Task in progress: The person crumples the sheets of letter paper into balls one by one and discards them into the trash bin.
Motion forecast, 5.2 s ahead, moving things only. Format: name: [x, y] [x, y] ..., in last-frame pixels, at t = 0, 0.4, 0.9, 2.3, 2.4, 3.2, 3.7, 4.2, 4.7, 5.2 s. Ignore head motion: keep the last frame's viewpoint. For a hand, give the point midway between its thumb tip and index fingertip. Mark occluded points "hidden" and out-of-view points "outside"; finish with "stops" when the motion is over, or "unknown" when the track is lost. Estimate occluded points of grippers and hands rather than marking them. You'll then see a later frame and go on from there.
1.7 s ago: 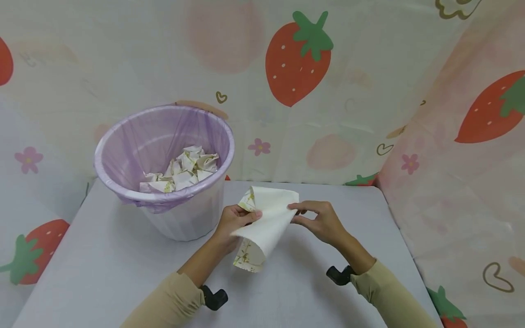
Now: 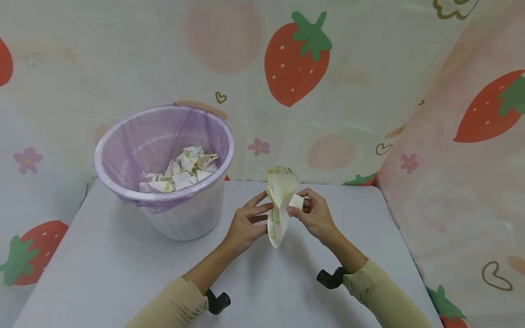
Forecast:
white letter paper with floral print: [280, 203] [276, 194] [268, 193] [268, 194] [268, 194] [269, 209] [270, 213] [275, 210] [275, 210] [273, 215]
left hand: [272, 210] [271, 205] [264, 195] [260, 198] [261, 199] [269, 211] [271, 212] [268, 207] [269, 207] [272, 211]
right hand: [285, 202] [281, 203] [275, 207] [272, 205] [272, 205] [267, 213] [263, 218] [269, 212] stops

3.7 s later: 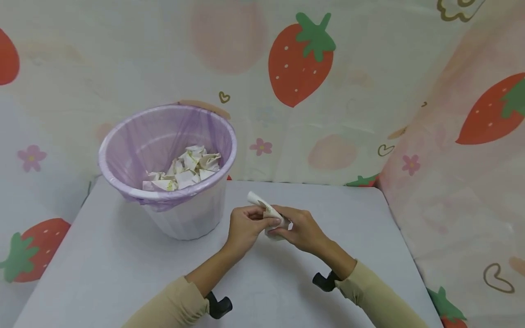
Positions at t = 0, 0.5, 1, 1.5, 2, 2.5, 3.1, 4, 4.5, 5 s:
white letter paper with floral print: [272, 213] [277, 210] [277, 210] [275, 215] [271, 214] [269, 221] [268, 225] [266, 229] [272, 234] [274, 240]
left hand: [273, 212] [270, 207] [271, 207] [274, 211] [267, 207] [267, 209] [270, 214] [269, 220] [272, 227] [272, 234]
right hand: [265, 218] [270, 212] [271, 213] [271, 211] [270, 213] [270, 221] [268, 226] [264, 225] [267, 226] [268, 234]

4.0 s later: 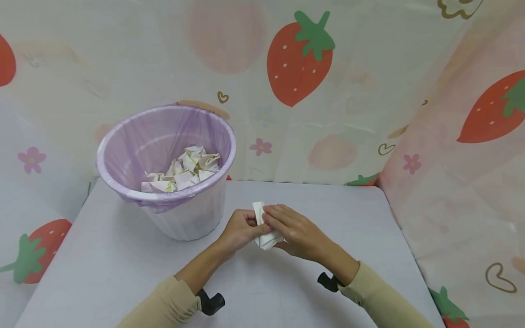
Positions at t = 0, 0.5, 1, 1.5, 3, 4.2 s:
white letter paper with floral print: [266, 230] [272, 234] [274, 240] [273, 235] [269, 226] [268, 224]
left hand: [269, 220] [272, 227] [272, 235] [274, 238] [269, 224] [267, 219]

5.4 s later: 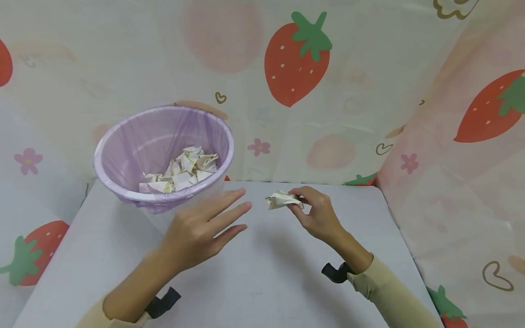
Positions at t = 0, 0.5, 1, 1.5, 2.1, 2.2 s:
white letter paper with floral print: [282, 200] [290, 182] [286, 160] [251, 124] [185, 113] [180, 111]
left hand: [246, 211] [198, 201] [192, 205] stops
right hand: [284, 199] [291, 182] [288, 161] [253, 127] [193, 119] [187, 119]

